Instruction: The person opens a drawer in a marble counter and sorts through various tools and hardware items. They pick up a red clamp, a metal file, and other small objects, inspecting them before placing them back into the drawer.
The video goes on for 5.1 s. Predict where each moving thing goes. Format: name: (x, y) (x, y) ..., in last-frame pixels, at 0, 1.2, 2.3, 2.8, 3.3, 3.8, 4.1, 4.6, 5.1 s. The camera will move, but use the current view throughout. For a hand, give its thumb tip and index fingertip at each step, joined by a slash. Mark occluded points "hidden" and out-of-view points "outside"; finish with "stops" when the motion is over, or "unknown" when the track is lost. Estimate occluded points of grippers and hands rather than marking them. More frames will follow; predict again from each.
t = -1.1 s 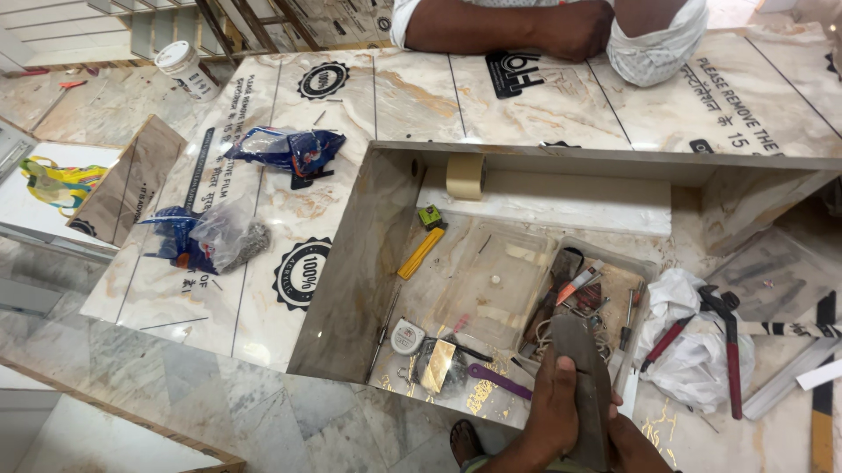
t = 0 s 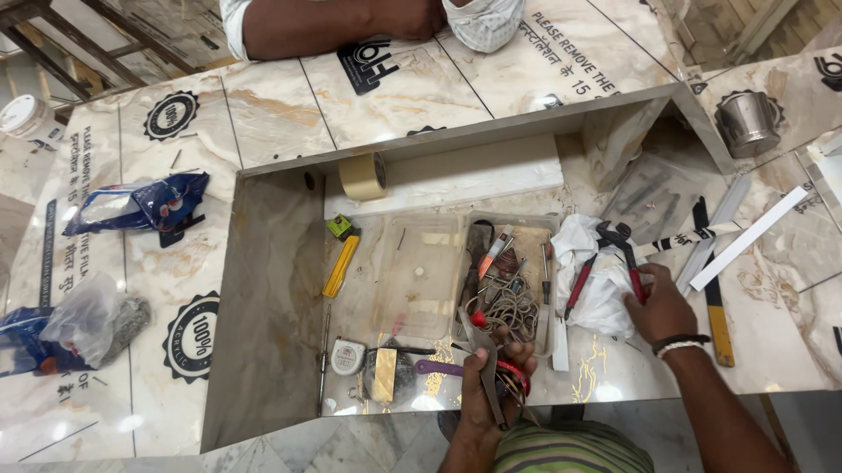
metal hand plane with red knob, bunched with tools: (489, 368) (476, 367) (444, 391) (465, 384) (448, 388) (445, 387) (453, 386) (447, 385) (445, 381)
red-handled pincers: (609, 263) (506, 348) (451, 380) (478, 372) (458, 379) (453, 377) (459, 375) (452, 374) (451, 370)
flat metal file: (472, 268) (472, 268) (504, 279) hidden hidden hidden hidden hidden hidden
left hand: (480, 348)/(503, 331) (455, 373)/(488, 322) (430, 390)/(460, 352) (448, 384)/(486, 349) (431, 391)/(466, 352) (427, 389)/(464, 352) (434, 387)/(478, 356) (429, 383)/(464, 347) (427, 381)/(461, 343)
right hand: (616, 287)/(640, 260) (525, 359)/(520, 335) (513, 305)/(511, 278) (525, 397)/(515, 367) (498, 265)/(511, 246) (506, 260)/(511, 234) (507, 261)/(506, 237) (508, 266)/(503, 247) (518, 295)/(527, 272)

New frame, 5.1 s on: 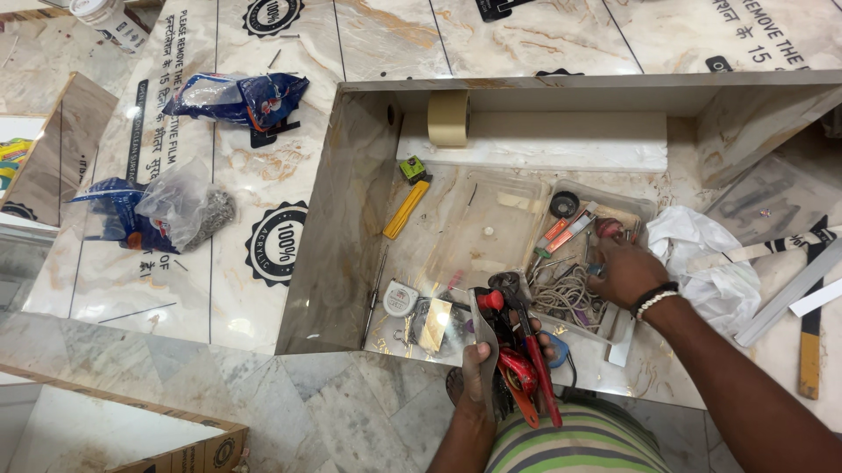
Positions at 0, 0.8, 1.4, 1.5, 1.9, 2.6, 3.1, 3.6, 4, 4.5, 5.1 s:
metal hand plane with red knob, bunched with tools: (501, 348) (495, 351) (494, 350) (494, 350) (495, 348) (497, 348) (494, 349) (500, 345) (501, 347) (483, 356) (458, 373)
red-handled pincers: (530, 339) (522, 341) (519, 340) (519, 340) (522, 338) (524, 338) (523, 338) (528, 335) (528, 336) (508, 343) (479, 359)
small metal bit: (596, 271) (579, 268) (560, 263) (561, 263) (578, 254) (570, 262) (563, 262) (543, 297) (572, 264) (578, 265) hidden
left hand: (485, 344)/(523, 315) (477, 347)/(521, 322) (474, 346)/(506, 316) (475, 346)/(506, 316) (479, 343)/(518, 318) (479, 343)/(510, 314) (479, 344)/(519, 319) (486, 341)/(523, 302) (487, 345)/(521, 306) (464, 355)/(489, 312) (439, 376)/(460, 338)
right hand: (586, 280)/(601, 259) (563, 234)/(562, 250) (535, 271)/(540, 257) (538, 272)/(543, 257) (561, 263)/(563, 243) (569, 271)/(562, 238) (557, 277)/(559, 251) (550, 313)/(545, 288) (570, 276)/(574, 256) (575, 275)/(582, 252) (551, 378)/(537, 340)

